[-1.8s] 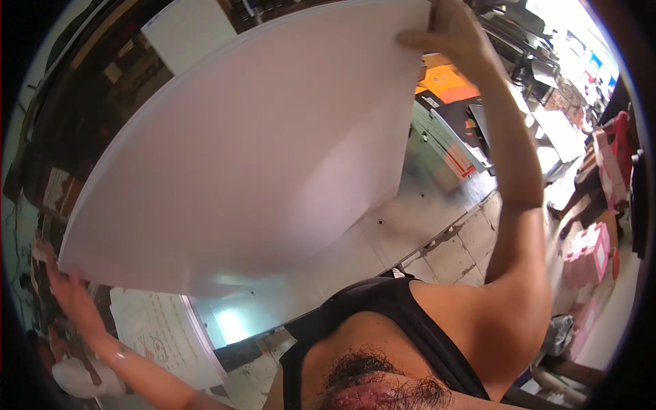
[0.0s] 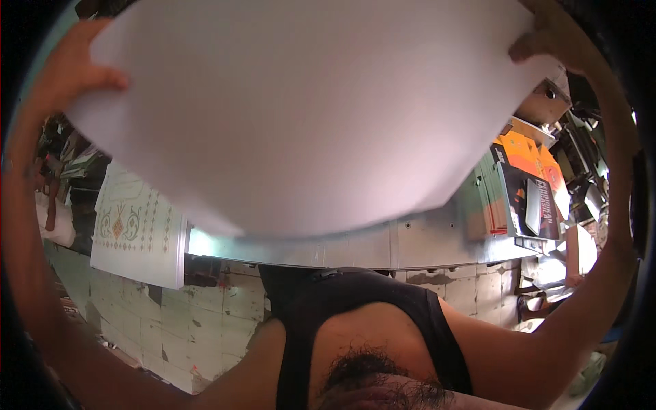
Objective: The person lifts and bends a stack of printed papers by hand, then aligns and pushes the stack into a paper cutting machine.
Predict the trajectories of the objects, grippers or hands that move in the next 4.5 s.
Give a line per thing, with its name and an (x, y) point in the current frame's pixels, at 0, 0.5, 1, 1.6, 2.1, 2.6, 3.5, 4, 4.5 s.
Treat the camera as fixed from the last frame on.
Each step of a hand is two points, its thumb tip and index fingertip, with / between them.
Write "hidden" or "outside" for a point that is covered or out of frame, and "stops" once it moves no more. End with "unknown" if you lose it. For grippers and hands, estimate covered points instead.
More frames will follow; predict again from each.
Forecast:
stack of white sheets with ornamental print: (313, 118) (317, 134) (306, 136) (304, 129) (306, 106) (305, 115) stops
left hand: (98, 78)/(101, 19) (204, 180)/(209, 177) (220, 191)/(222, 189) (217, 188)/(220, 183) (219, 152)/(224, 141) (246, 179)/(232, 158) (244, 177)/(230, 145) (242, 167)/(218, 172) (247, 147)/(277, 156)
right hand: (512, 56)/(501, 22) (444, 174)/(437, 161) (411, 188)/(409, 184) (404, 184)/(407, 179) (397, 143)/(395, 139) (367, 185)/(383, 148) (327, 242)/(333, 230) (334, 234)/(350, 220) (451, 142)/(440, 128)

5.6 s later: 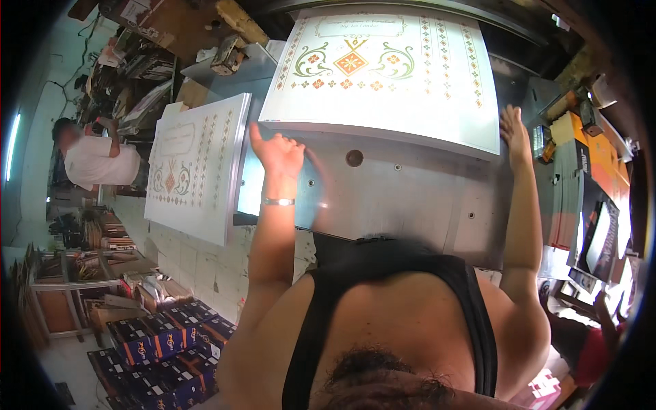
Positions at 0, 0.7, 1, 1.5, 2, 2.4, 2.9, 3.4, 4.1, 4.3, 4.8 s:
left hand: (252, 119)/(281, 132) (239, 122)/(272, 123) (245, 113)/(270, 107) (263, 104)/(262, 114) (266, 117)/(260, 127) (267, 106)/(262, 114) (269, 113)/(266, 119) (268, 108)/(266, 113) (267, 113)/(267, 114) (270, 107)/(264, 115) (272, 111)/(267, 118)
right hand: (519, 106)/(509, 105) (512, 138)/(491, 144) (512, 123)/(491, 121) (482, 110)/(480, 110) (490, 130)/(486, 122) (487, 115)/(483, 110) (498, 124)/(491, 117) (492, 121)/(485, 114) (491, 123)/(486, 116) (488, 119)/(484, 114) (493, 126)/(487, 119)

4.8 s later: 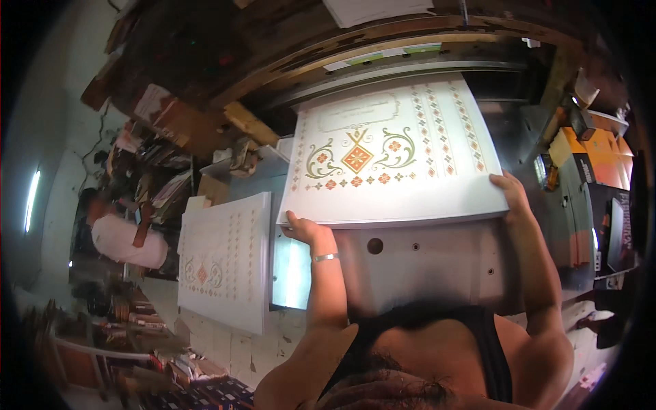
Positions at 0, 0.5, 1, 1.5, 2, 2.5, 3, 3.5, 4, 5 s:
stack of white sheets with ornamental print: (384, 147) (379, 138) (378, 145) (387, 133) (391, 134) (390, 123) stops
left hand: (288, 207)/(284, 213) (283, 201)/(279, 208) (285, 201)/(292, 193) (318, 208)/(312, 203) (327, 219)/(331, 202) (329, 211)/(336, 199) (265, 294)/(239, 296) (246, 318)/(250, 312) (246, 315)/(251, 306) (242, 315)/(243, 312)
right hand: (490, 171)/(484, 165) (518, 178)/(499, 160) (507, 174)/(497, 160) (507, 165)/(496, 153) (513, 166)/(501, 154) (510, 158)/(497, 148) (532, 179)/(532, 165) (535, 206)/(544, 189) (536, 208)/(546, 194) (302, 222)/(287, 195)

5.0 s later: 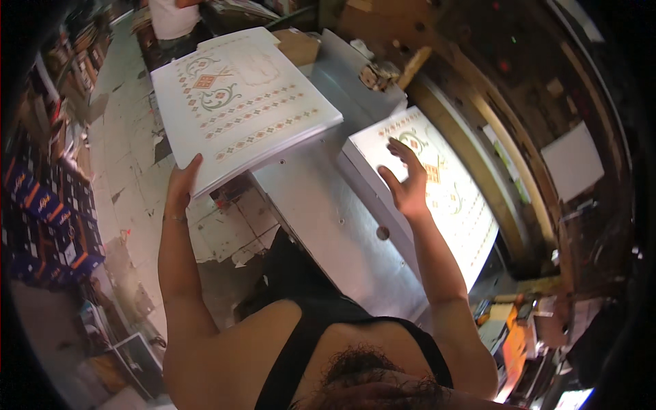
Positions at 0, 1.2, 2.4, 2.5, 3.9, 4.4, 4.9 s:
stack of white sheets with ornamental print: (236, 97) (244, 115) (278, 158) (279, 152) (348, 201) (345, 202) (351, 196)
left hand: (199, 152)/(196, 150) (198, 188)/(190, 182) (250, 254)/(260, 255) (258, 255)/(270, 257) (297, 106)/(286, 96) (311, 100)/(295, 118) (318, 62)/(288, 67)
right hand: (381, 167)/(395, 141) (334, 129)/(353, 116) (390, 141)/(412, 117) (398, 129)/(420, 103) (474, 196)/(473, 192) (459, 197)/(460, 198) (479, 210)/(479, 209)

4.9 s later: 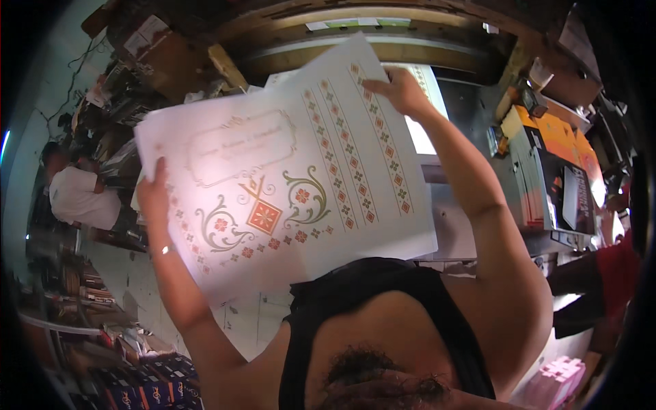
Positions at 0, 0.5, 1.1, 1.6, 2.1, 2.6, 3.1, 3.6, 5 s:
stack of white sheets with ornamental print: (289, 184) (289, 136) (291, 140) (275, 134) (251, 147) (302, 136) (334, 153) (339, 168) (362, 187)
left hand: (163, 158)/(162, 175) (61, 203)/(77, 176) (82, 178)/(96, 154) (85, 154)/(81, 143) (91, 157)/(78, 145) (79, 163)/(96, 144) (60, 189)/(77, 156) (102, 186)/(127, 138) (317, 232)/(285, 215)
right hand: (366, 82)/(371, 80) (545, 13)/(535, 4) (517, 58)/(513, 31) (513, 16)/outside (515, 18)/outside (532, 18)/(503, 9) unknown

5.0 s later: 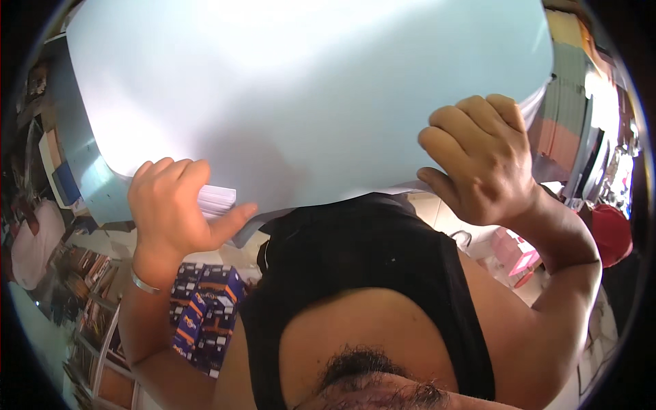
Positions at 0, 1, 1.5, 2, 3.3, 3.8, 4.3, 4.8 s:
stack of white sheets with ornamental print: (313, 102) (270, 167) hidden (261, 55) outside (263, 18) outside outside
left hand: (252, 198)/(194, 192) (102, 265)/(129, 210) unknown
right hand: (436, 170)/(443, 143) (575, 148)/(553, 150) unknown

